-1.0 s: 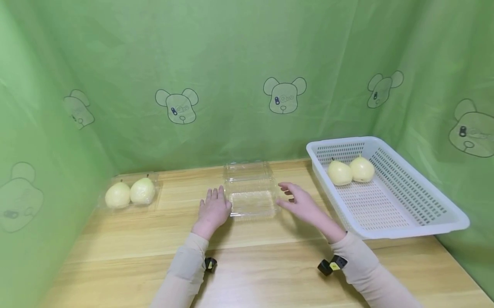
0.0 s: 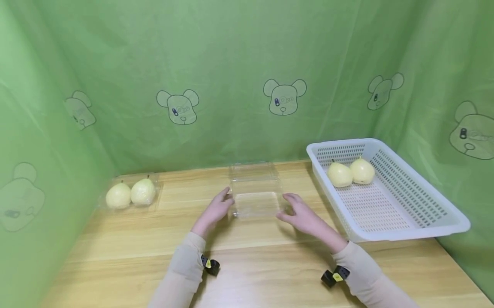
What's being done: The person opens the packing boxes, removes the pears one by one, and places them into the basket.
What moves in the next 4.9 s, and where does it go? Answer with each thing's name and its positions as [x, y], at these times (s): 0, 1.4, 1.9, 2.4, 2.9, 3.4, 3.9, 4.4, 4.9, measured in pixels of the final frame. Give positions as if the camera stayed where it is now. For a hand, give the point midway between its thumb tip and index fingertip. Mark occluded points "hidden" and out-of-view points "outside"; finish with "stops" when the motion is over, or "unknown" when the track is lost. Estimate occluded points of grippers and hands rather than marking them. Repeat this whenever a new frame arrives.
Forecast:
clear plastic clamshell box: [255, 192] [285, 190] stops
left hand: [244, 192] [274, 190] [250, 188] [216, 186] [181, 179] [138, 179] [120, 186] [117, 193] [120, 196]
right hand: [292, 202] [319, 199] [297, 197] [265, 202] [228, 207] [199, 208] [190, 199] stops

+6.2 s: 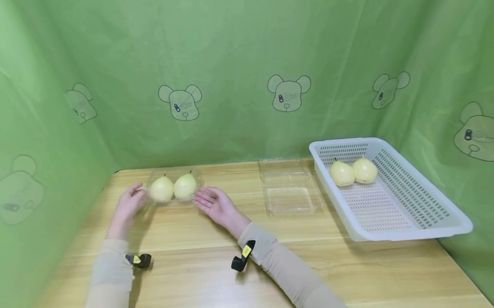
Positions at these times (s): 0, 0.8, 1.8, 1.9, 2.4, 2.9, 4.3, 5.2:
clear plastic clamshell box: [174, 187] [198, 188] [214, 190] stops
pale yellow pear: [185, 187] [211, 188] [225, 190] stops
left hand: [158, 185] [184, 188] [198, 189] [198, 187] [221, 195] [245, 211] [238, 205] [238, 206]
right hand: [217, 188] [238, 188] [251, 187] [252, 185] [250, 175] [251, 178] [250, 189] [251, 190]

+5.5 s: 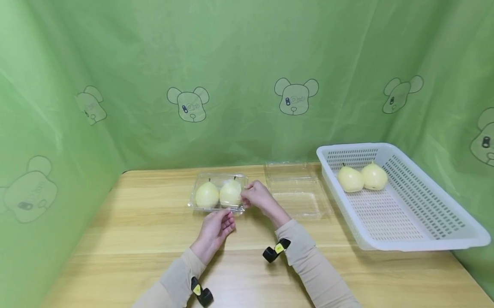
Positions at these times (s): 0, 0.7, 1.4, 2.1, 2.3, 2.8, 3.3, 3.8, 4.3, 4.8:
left hand: [243, 209] [247, 210] [237, 209] [228, 206] [228, 206] [227, 207] [227, 207] [227, 206] [228, 207] [235, 210]
right hand: [255, 193] [251, 190] [253, 188] [257, 186] [257, 185] [246, 197] [245, 194] [243, 188] [245, 182] [249, 178]

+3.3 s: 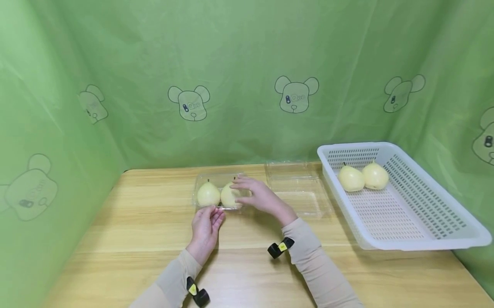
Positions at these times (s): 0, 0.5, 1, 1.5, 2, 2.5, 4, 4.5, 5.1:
left hand: [227, 205] [227, 205] [229, 206] [235, 208] [243, 207] [224, 191] [211, 187] stops
right hand: [245, 193] [244, 186] [246, 181] [249, 177] [250, 174] [250, 173] [250, 169] [252, 160] [256, 160]

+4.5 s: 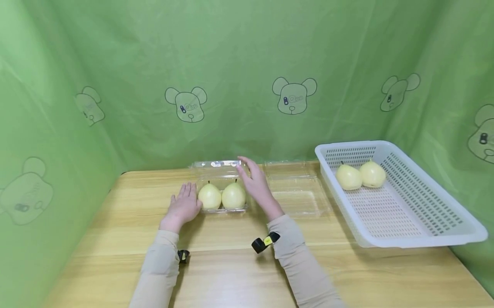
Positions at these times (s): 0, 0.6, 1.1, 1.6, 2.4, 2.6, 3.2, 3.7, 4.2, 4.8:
right hand: [250, 160] [254, 161] [255, 163] [256, 165] [258, 166] [258, 167] [256, 169] stops

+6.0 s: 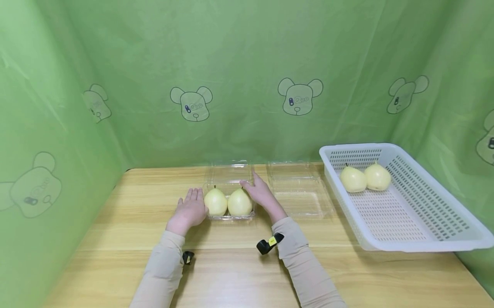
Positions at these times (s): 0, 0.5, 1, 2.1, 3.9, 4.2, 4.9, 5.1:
pale yellow pear: [240, 203] [240, 203] [240, 203] [239, 203] [237, 199] [236, 197] [237, 192] [237, 192]

